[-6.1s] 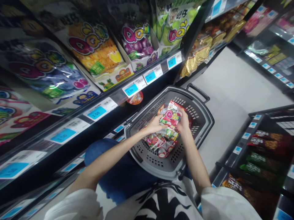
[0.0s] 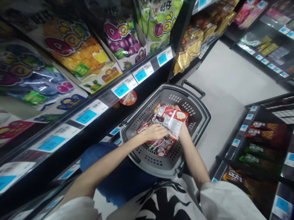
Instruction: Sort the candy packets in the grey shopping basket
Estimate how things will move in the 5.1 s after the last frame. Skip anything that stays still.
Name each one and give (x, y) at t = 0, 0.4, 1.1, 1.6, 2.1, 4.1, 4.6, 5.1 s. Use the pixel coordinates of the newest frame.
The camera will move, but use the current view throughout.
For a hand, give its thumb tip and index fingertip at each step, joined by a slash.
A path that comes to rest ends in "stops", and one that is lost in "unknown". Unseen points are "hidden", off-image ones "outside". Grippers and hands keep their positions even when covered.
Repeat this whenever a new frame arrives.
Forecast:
red and white QQ candy packet: (176, 125) (173, 125) (167, 125) (167, 125) (170, 117) (133, 143) (136, 149) (118, 169)
red and white QQ candy packet: (167, 116) (164, 114) (160, 114) (161, 114) (162, 116) hidden (142, 141) (142, 141)
left hand: (166, 132)/(167, 133) (165, 128)/(166, 124) (163, 120)/(165, 119) (163, 122)/(166, 119) (164, 123)/(167, 115) (112, 142)/(123, 141) (137, 160)/(133, 145) (108, 181)/(118, 164)
right hand: (176, 105)/(176, 112) (167, 113)/(172, 115) (161, 116)/(166, 117) (164, 113)/(167, 116) (171, 114)/(168, 115) (141, 154)/(139, 147) (138, 153)/(137, 148) (138, 151)/(136, 147)

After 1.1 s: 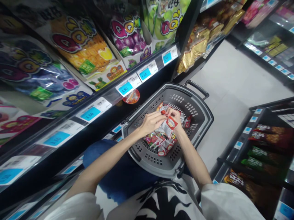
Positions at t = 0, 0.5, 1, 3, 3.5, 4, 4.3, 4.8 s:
red and white QQ candy packet: (169, 125) (169, 125) (172, 117) (135, 142) (138, 148) (120, 167) outside hidden
red and white QQ candy packet: (163, 114) (164, 114) (165, 116) hidden (139, 152) (140, 151) (142, 146) (144, 144)
left hand: (165, 120)/(167, 119) (165, 122)/(169, 119) (167, 123)/(169, 114) (115, 140)/(125, 139) (139, 159)/(135, 144) (109, 178)/(120, 162) unknown
right hand: (164, 115)/(168, 117) (166, 112)/(170, 116) (173, 114)/(171, 115) (143, 153)/(141, 146) (140, 152)/(138, 147) (140, 150)/(137, 146) (141, 146)/(140, 144) (143, 143)/(141, 142)

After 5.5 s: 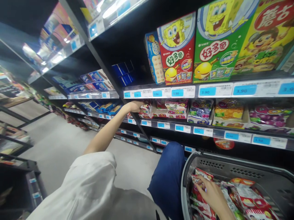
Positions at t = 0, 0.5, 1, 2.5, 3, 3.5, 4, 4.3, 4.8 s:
red and white QQ candy packet: (145, 109) (145, 109) (145, 108) (141, 107) (142, 107) (141, 105) (141, 105) (140, 104) (139, 107)
left hand: (140, 112)/(144, 109) (142, 113)/(144, 108) (142, 110)/(145, 104) (147, 116)/(145, 117) (148, 116)/(146, 116) (146, 114)/(143, 114) (147, 108)/(143, 111) (147, 108)/(144, 113) (152, 111)/(149, 115)

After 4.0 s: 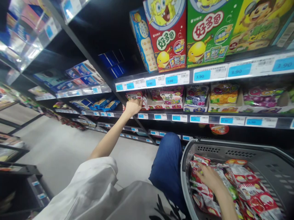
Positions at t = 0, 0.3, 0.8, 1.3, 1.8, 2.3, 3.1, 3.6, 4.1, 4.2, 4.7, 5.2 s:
red and white QQ candy packet: hidden hidden hidden hidden hidden hidden (222, 171) (221, 159) (222, 160) (222, 160) (228, 162) (236, 166)
left hand: (143, 100)/(139, 104) (142, 100)/(141, 106) (148, 103)/(146, 107) (210, 160)/(206, 158) (207, 162)/(210, 164) (197, 163)/(200, 166) (211, 164)/(212, 167) (225, 160)/(228, 158) (226, 160)/(230, 156) (226, 160)/(230, 156) (225, 161)/(228, 157) (238, 160)/(240, 161)
right hand: (198, 170)/(196, 164) (198, 170)/(196, 164) (197, 173)/(197, 165) (199, 177)/(203, 175) (203, 177)/(206, 176) (199, 176)/(202, 176) (219, 174)/(225, 172) (228, 159)/(227, 160) (230, 157)/(229, 159) (230, 157)/(230, 160) (229, 158)/(230, 160) (243, 160)/(244, 164)

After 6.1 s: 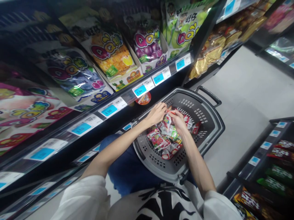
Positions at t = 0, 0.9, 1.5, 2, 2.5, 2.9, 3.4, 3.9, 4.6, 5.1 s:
red and white QQ candy packet: (168, 119) (170, 118) (169, 119) (170, 119) (170, 119) (171, 114) (173, 113) (158, 126) (90, 143) (24, 177)
left hand: (166, 113)/(167, 113) (168, 113)/(170, 112) (167, 113)/(168, 114) (168, 113)/(169, 113) (166, 114)/(169, 114) (168, 114)/(167, 103) (172, 126)/(171, 117) (160, 142)/(158, 130) (88, 153)/(86, 137) outside/(21, 166)

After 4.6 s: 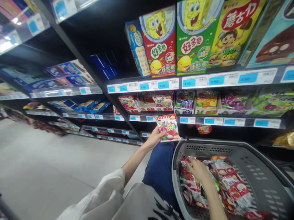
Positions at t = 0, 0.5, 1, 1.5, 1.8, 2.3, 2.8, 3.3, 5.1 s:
red and white QQ candy packet: (168, 128) (146, 122) (188, 158) (191, 152) (189, 153) (190, 153) (190, 153) (181, 137) (127, 101)
left hand: (167, 130)/(166, 125) (146, 119)/(146, 118) (180, 157)/(181, 152) (136, 111)/(133, 107) (137, 111)/(135, 111) (139, 111)/(137, 110) (138, 110)/(136, 110) (136, 112)/(136, 109) (133, 115)/(134, 108)
right hand: (187, 161)/(187, 159) (187, 161)/(187, 160) (177, 163)/(177, 170) (182, 156)/(181, 156) (181, 157)/(180, 157) (181, 156)/(180, 156) (185, 158)/(184, 155) (169, 140)/(173, 135) (127, 101)/(126, 96)

